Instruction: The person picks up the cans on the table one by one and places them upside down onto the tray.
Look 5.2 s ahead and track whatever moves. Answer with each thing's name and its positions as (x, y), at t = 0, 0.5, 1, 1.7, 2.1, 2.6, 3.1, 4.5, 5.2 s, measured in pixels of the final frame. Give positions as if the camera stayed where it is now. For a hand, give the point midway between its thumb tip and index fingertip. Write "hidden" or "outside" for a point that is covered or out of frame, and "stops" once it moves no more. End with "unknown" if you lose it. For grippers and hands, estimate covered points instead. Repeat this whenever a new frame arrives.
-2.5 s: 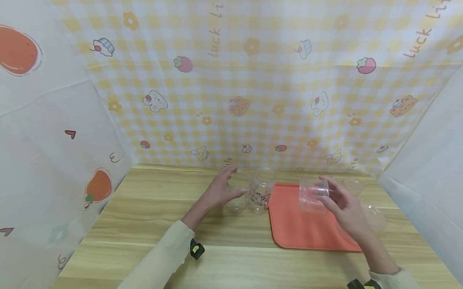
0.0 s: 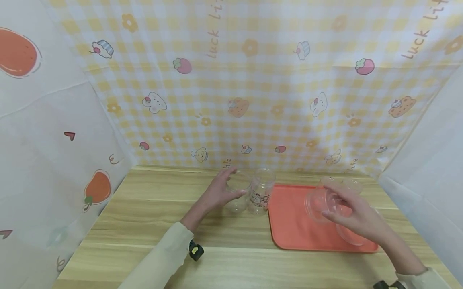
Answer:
short wide clear plastic can: (321, 205) (323, 208) (326, 213) (323, 220) stops
tall plain clear plastic can: (237, 193) (237, 193) (237, 193) (237, 193) (237, 193) (237, 193) (237, 191) (232, 190) (228, 191)
left hand: (239, 181) (239, 181) (239, 181) (239, 181) (239, 181) (239, 181) (239, 181) (233, 178) (226, 177)
right hand: (321, 199) (320, 202) (317, 212) (315, 216) (314, 217) (314, 217) (313, 218) (319, 209) (320, 203)

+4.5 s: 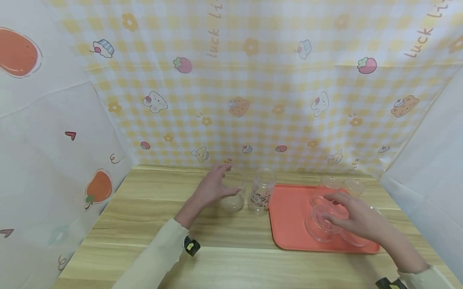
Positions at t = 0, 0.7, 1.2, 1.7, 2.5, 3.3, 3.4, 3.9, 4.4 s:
tall plain clear plastic can: (233, 190) (229, 191) (224, 187) (220, 184) (220, 181) (224, 177) (224, 177) (227, 175) (229, 173)
left hand: (234, 178) (227, 177) (216, 171) (207, 169) (203, 167) (203, 165) stops
right hand: (320, 210) (321, 203) (322, 197) (319, 196) (318, 191) (317, 188) (317, 187) (316, 184) (313, 182)

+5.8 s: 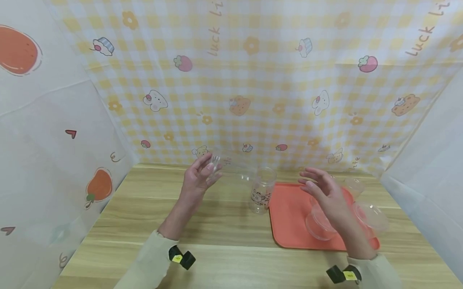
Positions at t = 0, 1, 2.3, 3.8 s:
tall plain clear plastic can: (235, 171) (238, 169) (241, 168) (249, 167)
left hand: (209, 160) (212, 158) (214, 158) (222, 157)
right hand: (305, 178) (297, 175) (295, 174) (289, 170)

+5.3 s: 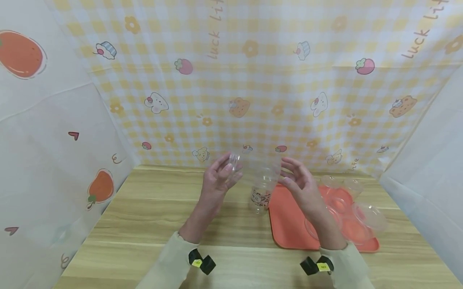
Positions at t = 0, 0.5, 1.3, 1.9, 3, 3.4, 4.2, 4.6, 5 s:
tall plain clear plastic can: (255, 170) (260, 172) (267, 168) (277, 168) (291, 167) (298, 168) (313, 167) (312, 166) (308, 169)
left hand: (229, 160) (233, 161) (235, 159) (241, 161) (267, 173) stops
right hand: (281, 169) (278, 169) (285, 168) (296, 166) (311, 167) (316, 168) (332, 168) (331, 166) (323, 166)

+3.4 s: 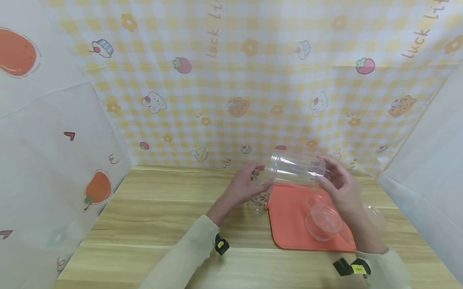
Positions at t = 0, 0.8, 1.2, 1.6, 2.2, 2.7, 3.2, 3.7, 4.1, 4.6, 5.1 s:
tall plain clear plastic can: (298, 169) (313, 168) (312, 166) (308, 169) (302, 179) (298, 191) (295, 195) stops
left hand: (267, 176) (267, 177) (267, 177) (267, 177) (268, 178) (267, 178) (267, 178) (270, 178) (269, 179) (265, 179) (258, 178)
right hand: (316, 168) (332, 168) (331, 167) (323, 166) (305, 174) (297, 182) (292, 184) (288, 185) (288, 182) (296, 182) (300, 183)

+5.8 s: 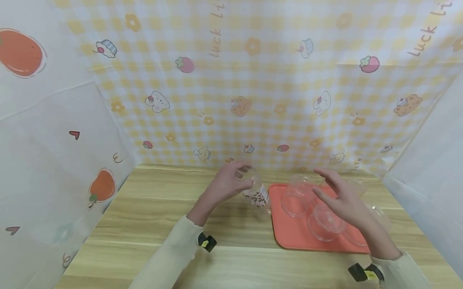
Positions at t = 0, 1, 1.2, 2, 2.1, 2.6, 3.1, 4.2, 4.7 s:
clear can with floral label: (255, 193) (259, 194) (259, 194) (258, 192) (258, 191) (261, 188) (264, 187) (270, 181) (272, 179)
left hand: (251, 175) (247, 176) (246, 176) (241, 174) (241, 174) (238, 170) (240, 170) (243, 167) (244, 167)
right hand: (312, 182) (320, 183) (321, 183) (321, 186) (321, 185) (319, 184) (314, 184) (305, 179) (302, 178)

